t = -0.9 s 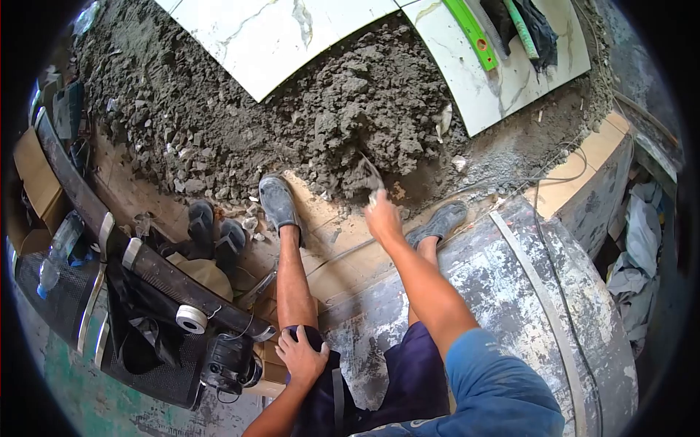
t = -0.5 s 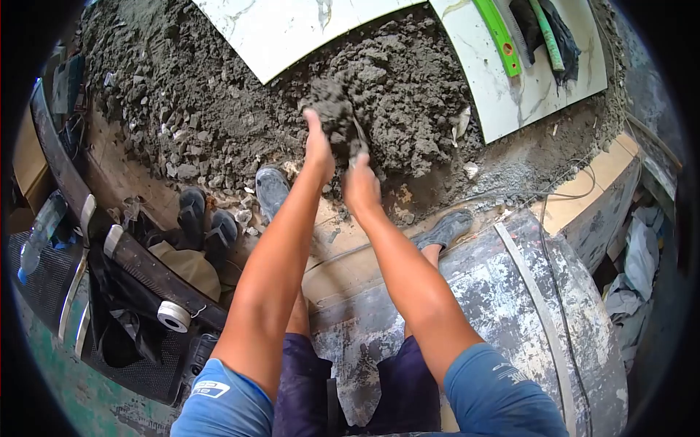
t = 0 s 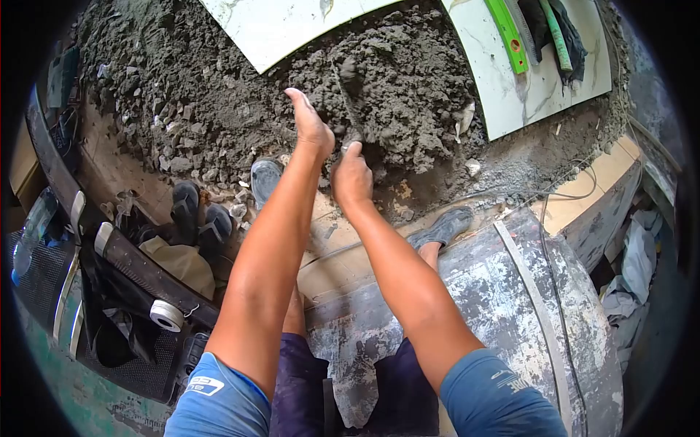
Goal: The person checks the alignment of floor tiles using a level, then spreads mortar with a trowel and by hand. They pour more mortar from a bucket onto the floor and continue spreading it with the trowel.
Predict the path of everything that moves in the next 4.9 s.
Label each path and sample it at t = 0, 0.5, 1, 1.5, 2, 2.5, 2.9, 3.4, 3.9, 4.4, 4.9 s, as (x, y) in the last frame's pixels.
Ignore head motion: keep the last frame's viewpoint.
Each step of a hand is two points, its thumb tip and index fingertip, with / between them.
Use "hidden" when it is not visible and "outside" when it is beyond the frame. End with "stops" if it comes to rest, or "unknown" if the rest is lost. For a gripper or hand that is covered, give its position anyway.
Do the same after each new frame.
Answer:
metal trowel with wooden handle: (352, 113) (321, 134) (332, 137) (411, 159) (403, 147) (442, 141) (424, 112) (454, 141) (468, 150) (453, 156) (405, 141)
left hand: (285, 88)/(302, 88) (257, 97)/(278, 92) (274, 95)/(297, 91) (349, 151)/(348, 139) (388, 124)/(372, 106) (419, 135)/(404, 110) (297, 288)/(277, 261) (315, 359)/(288, 332) unknown
right hand: (344, 159)/(355, 153) (325, 176)/(332, 170) (334, 177)/(343, 170) (400, 200)/(413, 192) (392, 188)/(405, 183) (416, 178)/(426, 177) (400, 146)/(404, 147) (431, 165)/(432, 169) (450, 181)/(453, 179) (436, 194)/(445, 192) (414, 179)/(422, 172)

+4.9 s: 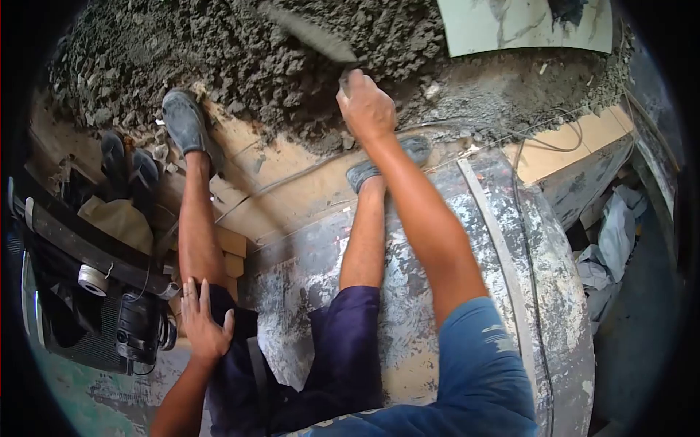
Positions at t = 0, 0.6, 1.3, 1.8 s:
metal trowel with wooden handle: (328, 46) (313, 57) (290, 35) outside
right hand: (340, 92)/(352, 83) (352, 91)/(352, 78) (336, 49)/(339, 35) (366, 20)/(381, 11)

